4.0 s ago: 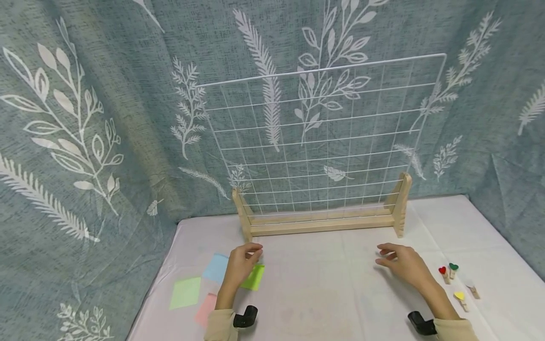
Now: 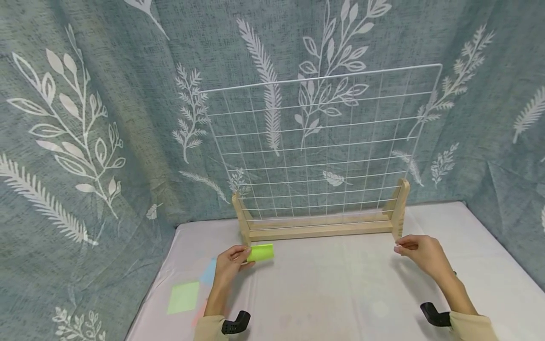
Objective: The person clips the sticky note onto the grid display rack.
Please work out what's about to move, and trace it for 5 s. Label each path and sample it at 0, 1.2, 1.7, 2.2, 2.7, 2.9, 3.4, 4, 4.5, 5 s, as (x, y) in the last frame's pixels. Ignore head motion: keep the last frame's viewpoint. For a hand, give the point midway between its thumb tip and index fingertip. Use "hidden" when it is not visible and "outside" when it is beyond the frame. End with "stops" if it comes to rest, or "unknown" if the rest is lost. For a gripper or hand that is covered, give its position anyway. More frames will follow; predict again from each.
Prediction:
neon green sticky note: (261, 253) (267, 233) (270, 227) (269, 222) (268, 214) (266, 210) (267, 196) (266, 182) (268, 172) (265, 161)
white heart wooden clip: (399, 247) (367, 226) (364, 219) (361, 206) (356, 199) (352, 198) (347, 192) (335, 181) (330, 169) (319, 151)
left hand: (241, 246) (244, 222) (247, 216) (246, 211) (244, 205) (243, 201) (244, 188) (243, 172) (242, 162) (240, 151)
right hand: (381, 244) (351, 221) (348, 215) (346, 202) (341, 196) (337, 195) (332, 190) (320, 180) (314, 166) (303, 149)

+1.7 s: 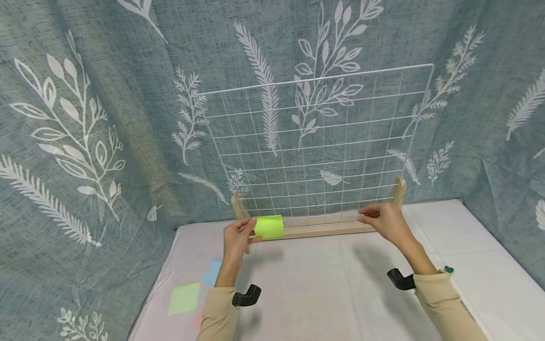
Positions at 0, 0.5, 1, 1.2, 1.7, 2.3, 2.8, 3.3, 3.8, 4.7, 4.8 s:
neon green sticky note: (269, 226) (268, 221) (267, 214) (264, 210) (265, 196) (264, 182) (266, 172) (263, 161) (263, 154) (249, 132) (248, 130)
white heart wooden clip: (361, 217) (358, 204) (353, 197) (349, 196) (344, 190) (332, 180) (327, 168) (315, 150) (301, 137) (277, 107) (275, 103)
left hand: (246, 216) (245, 211) (243, 205) (242, 201) (242, 188) (241, 173) (241, 162) (238, 152) (238, 144) (222, 124) (221, 122)
right hand: (345, 213) (343, 201) (338, 195) (335, 194) (329, 188) (318, 179) (312, 165) (300, 149) (287, 135) (263, 106) (262, 103)

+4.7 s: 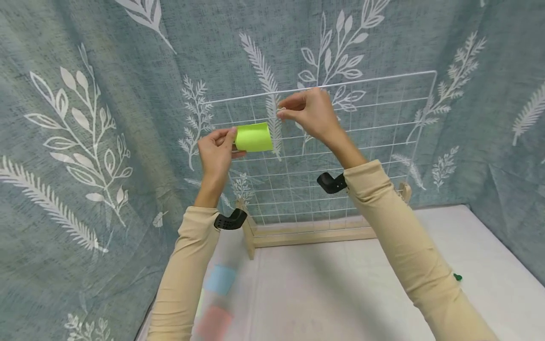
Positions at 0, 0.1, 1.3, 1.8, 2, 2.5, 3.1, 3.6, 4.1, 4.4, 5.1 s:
neon green sticky note: (254, 137) (252, 136) (242, 121) (243, 116) stops
white heart wooden clip: (280, 113) (279, 109) (239, 90) (236, 92) stops
left hand: (228, 130) (227, 128) (217, 110) (218, 105) (218, 104) (218, 104) (218, 105) (217, 113) (222, 130) (224, 145) (236, 185)
right hand: (267, 113) (266, 109) (226, 88) (223, 89) (221, 89) (223, 93) (227, 90) (243, 111) (261, 133) (272, 146) (294, 173)

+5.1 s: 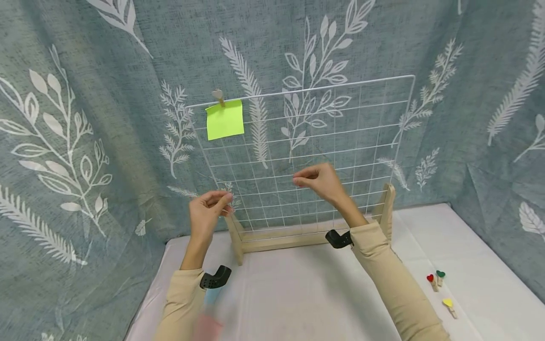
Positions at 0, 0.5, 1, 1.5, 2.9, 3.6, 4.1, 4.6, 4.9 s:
pink sticky note: (209, 329) (209, 329) (209, 329) (209, 329) (213, 326) (224, 319) (230, 313) (231, 305) (231, 299)
yellow heart wooden clip: (450, 307) (450, 307) (450, 307) hidden (452, 303) (451, 298) (452, 301) (448, 293) (448, 288)
left hand: (222, 193) (220, 217) (220, 240) (211, 257) (199, 311) (209, 304) (214, 294) (213, 286) (211, 279)
right hand: (282, 178) (297, 201) (322, 216) (366, 230) (428, 293) (425, 292) (424, 291) (424, 283) (426, 279)

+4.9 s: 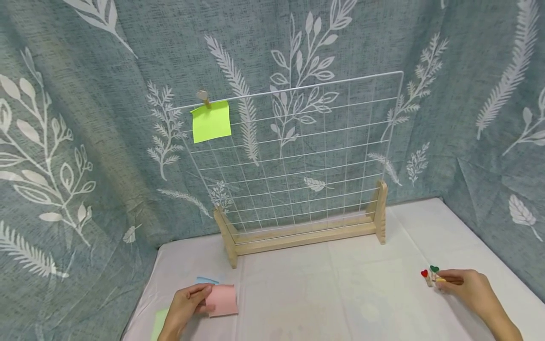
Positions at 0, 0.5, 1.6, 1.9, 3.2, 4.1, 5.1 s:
pink sticky note: (222, 300) (229, 292) (251, 271) (258, 264) (271, 226) (275, 200) (275, 163)
yellow heart wooden clip: (440, 281) (425, 264) (371, 225) (360, 224) (320, 202) (307, 184) (294, 150)
left hand: (205, 282) (212, 273) (231, 256) (236, 252) (248, 216) (250, 190) (247, 153)
right hand: (420, 274) (404, 256) (355, 221) (344, 220) (306, 200) (293, 179) (280, 148)

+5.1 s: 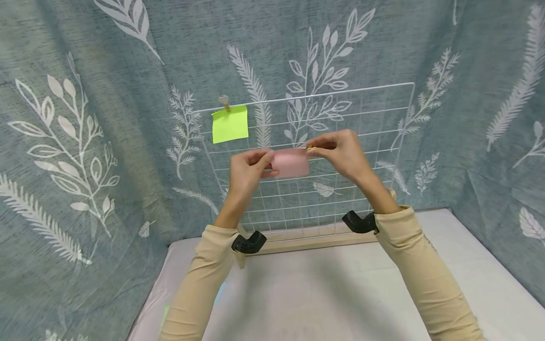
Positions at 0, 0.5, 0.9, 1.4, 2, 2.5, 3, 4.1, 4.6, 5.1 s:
pink sticky note: (290, 163) (287, 142) (284, 125) (277, 123) (278, 123) (280, 119) stops
yellow heart wooden clip: (310, 151) (310, 132) (307, 117) (290, 99) (279, 87) (275, 93) stops
left hand: (263, 153) (261, 132) (257, 116) (252, 110) (252, 109) (253, 106) (252, 104) (260, 128) (260, 137) (263, 153)
right hand: (295, 149) (295, 131) (293, 116) (276, 98) (265, 87) (262, 93) (259, 94) (279, 110) (287, 121) (296, 142)

